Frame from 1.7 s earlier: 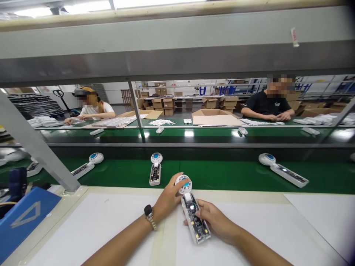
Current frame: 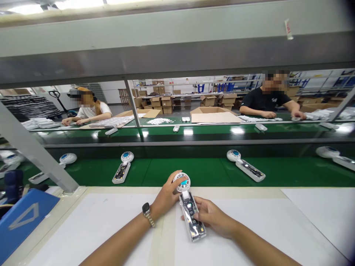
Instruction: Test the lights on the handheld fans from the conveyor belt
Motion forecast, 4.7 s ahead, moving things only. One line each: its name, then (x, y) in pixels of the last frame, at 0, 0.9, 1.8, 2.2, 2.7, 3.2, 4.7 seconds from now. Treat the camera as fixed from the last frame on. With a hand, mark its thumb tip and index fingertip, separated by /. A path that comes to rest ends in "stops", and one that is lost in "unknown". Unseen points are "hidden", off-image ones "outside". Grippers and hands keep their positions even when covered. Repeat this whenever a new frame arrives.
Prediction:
white handheld fan: (189, 208) (189, 205) (186, 167) (174, 166) (72, 166) stops
white handheld fan: (246, 166) (246, 166) (206, 163) (197, 164) (192, 196) (188, 206) (186, 206)
left hand: (182, 192)/(187, 179) (180, 191)/(185, 174) (175, 187)/(177, 169) (177, 187)/(171, 167) (179, 186)/(181, 172) (173, 189)/(183, 174) (176, 189)/(183, 174)
right hand: (194, 217)/(184, 201) (194, 213)/(185, 199) (212, 165)/(213, 161) (200, 170)/(204, 172) (189, 200)/(187, 186) (188, 211)/(181, 195) (188, 215)/(181, 192)

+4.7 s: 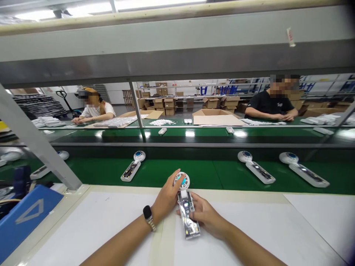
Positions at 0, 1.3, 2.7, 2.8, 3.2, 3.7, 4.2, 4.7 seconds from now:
white handheld fan: (187, 206) (189, 204) (157, 167) stops
white handheld fan: (256, 167) (256, 167) (201, 167) (197, 173) (188, 197) (188, 205) stops
left hand: (177, 190)/(185, 175) (174, 183)/(170, 166) (178, 186)/(177, 168) (177, 185)/(176, 167) (175, 185)/(182, 173) (180, 188)/(188, 179) stops
right hand: (188, 216)/(182, 194) (189, 214)/(184, 191) (204, 176)/(205, 172) (200, 184)/(201, 176) (197, 195)/(190, 192) (190, 208)/(184, 202) stops

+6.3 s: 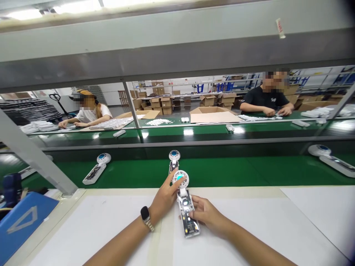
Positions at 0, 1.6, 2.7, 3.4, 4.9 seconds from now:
white handheld fan: (186, 205) (219, 162) stops
white handheld fan: (174, 163) (193, 182) (183, 204) stops
left hand: (177, 188)/(185, 177) (192, 208)/(191, 189) (179, 186)/(181, 176) stops
right hand: (187, 215)/(182, 202) (192, 185)/(197, 173) (184, 207)/(180, 195) (185, 211)/(180, 194) (184, 213)/(180, 194)

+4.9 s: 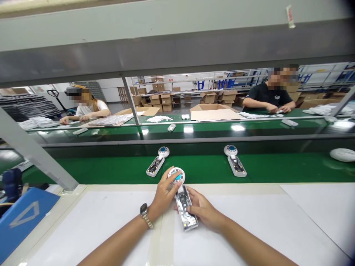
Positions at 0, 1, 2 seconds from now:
white handheld fan: (184, 199) (171, 163) (158, 165)
white handheld fan: (235, 161) (214, 161) (184, 206)
left hand: (179, 182)/(181, 172) (171, 178)/(166, 163) (178, 186)/(180, 170)
right hand: (185, 209)/(180, 190) (208, 170)/(217, 160) (188, 206)/(180, 203)

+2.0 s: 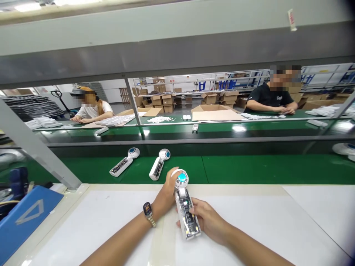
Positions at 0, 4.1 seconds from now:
white handheld fan: (159, 165) (110, 191)
left hand: (180, 186)/(181, 171) (104, 201)/(99, 195)

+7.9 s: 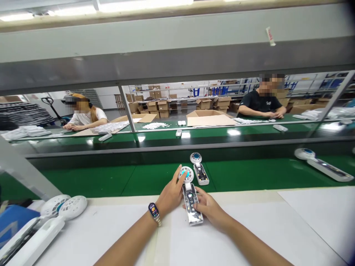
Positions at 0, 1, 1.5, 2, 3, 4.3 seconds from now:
white handheld fan: (191, 197) (189, 198) (81, 242) (56, 246) stops
white handheld fan: (199, 168) (199, 168) (199, 168) (199, 168) (156, 167) (170, 195)
white handheld fan: (322, 165) (322, 165) (322, 165) (322, 165) hidden (185, 196)
left hand: (181, 187)/(187, 172) (174, 195)/(176, 178) unknown
right hand: (192, 204)/(190, 189) (194, 203)/(191, 189) (75, 261)/(105, 219) (161, 192)/(162, 184) unknown

